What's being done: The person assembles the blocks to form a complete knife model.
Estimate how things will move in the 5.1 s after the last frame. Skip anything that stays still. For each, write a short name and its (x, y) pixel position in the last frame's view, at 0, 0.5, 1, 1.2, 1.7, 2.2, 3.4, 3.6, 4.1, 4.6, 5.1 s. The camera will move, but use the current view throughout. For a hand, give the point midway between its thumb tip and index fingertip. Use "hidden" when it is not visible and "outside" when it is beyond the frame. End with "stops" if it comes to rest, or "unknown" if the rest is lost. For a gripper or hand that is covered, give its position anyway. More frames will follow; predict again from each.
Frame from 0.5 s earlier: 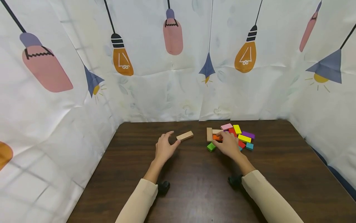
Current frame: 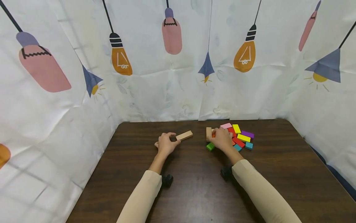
long plain wooden block: (185, 136) (185, 135) (183, 137) (182, 139) (179, 146) (180, 151) (180, 152) (181, 152) (180, 151) stops
long plain wooden block: (209, 134) (209, 134) (203, 136) (202, 138) (202, 144) (204, 156) (200, 152) (200, 152) (198, 152) stops
left hand: (173, 138) (173, 139) (172, 141) (170, 142) (167, 149) (168, 153) (168, 154) (169, 154) (168, 153) stops
right hand: (205, 137) (204, 139) (203, 141) (203, 142) (204, 147) (205, 159) (201, 154) (200, 154) (199, 154) stops

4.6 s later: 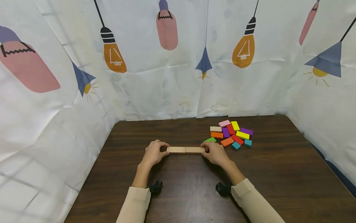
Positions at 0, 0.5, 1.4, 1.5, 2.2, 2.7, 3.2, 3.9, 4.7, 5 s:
right hand: (196, 152) (196, 152) (196, 151) (196, 151) (195, 151) (194, 151) (194, 150) (204, 143) (211, 145) (212, 148)

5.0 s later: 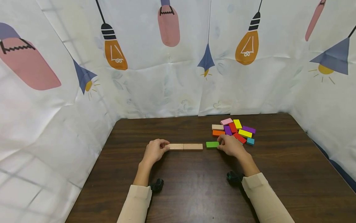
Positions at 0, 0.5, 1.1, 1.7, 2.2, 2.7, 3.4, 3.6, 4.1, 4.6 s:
right hand: (213, 146) (210, 148) (209, 147) (210, 145) (227, 135) (230, 137) (228, 142) (228, 143) (225, 145) (222, 147)

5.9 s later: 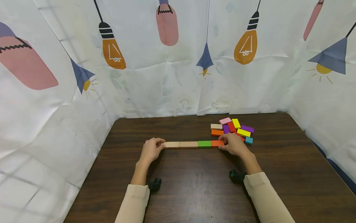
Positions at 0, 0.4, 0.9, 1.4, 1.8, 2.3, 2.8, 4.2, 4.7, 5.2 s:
red block: (240, 137) (240, 137) (240, 137) (239, 137) (237, 137) (238, 137) (239, 137) (231, 142) stops
right hand: (214, 145) (213, 145) (214, 145) (228, 136) (237, 137) (237, 140) (238, 139) (229, 143) stops

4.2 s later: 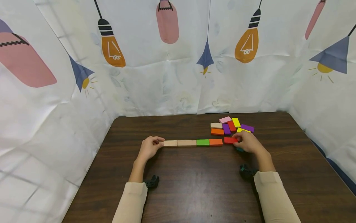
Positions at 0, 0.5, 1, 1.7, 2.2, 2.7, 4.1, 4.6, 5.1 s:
right hand: (229, 143) (227, 143) (227, 143) (227, 144) (227, 144) (227, 144) (238, 134) (248, 133) (245, 134)

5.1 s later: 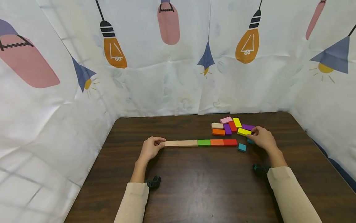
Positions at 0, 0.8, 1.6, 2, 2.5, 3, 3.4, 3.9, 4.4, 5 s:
yellow block: (244, 133) (245, 132) (234, 140) (227, 146) (218, 152) (211, 154) (205, 153) (202, 152) (200, 151) (197, 151)
right hand: (247, 135) (245, 135) (234, 144) (227, 149) (219, 155) (211, 157) (206, 156) (202, 155) (200, 153) (196, 153)

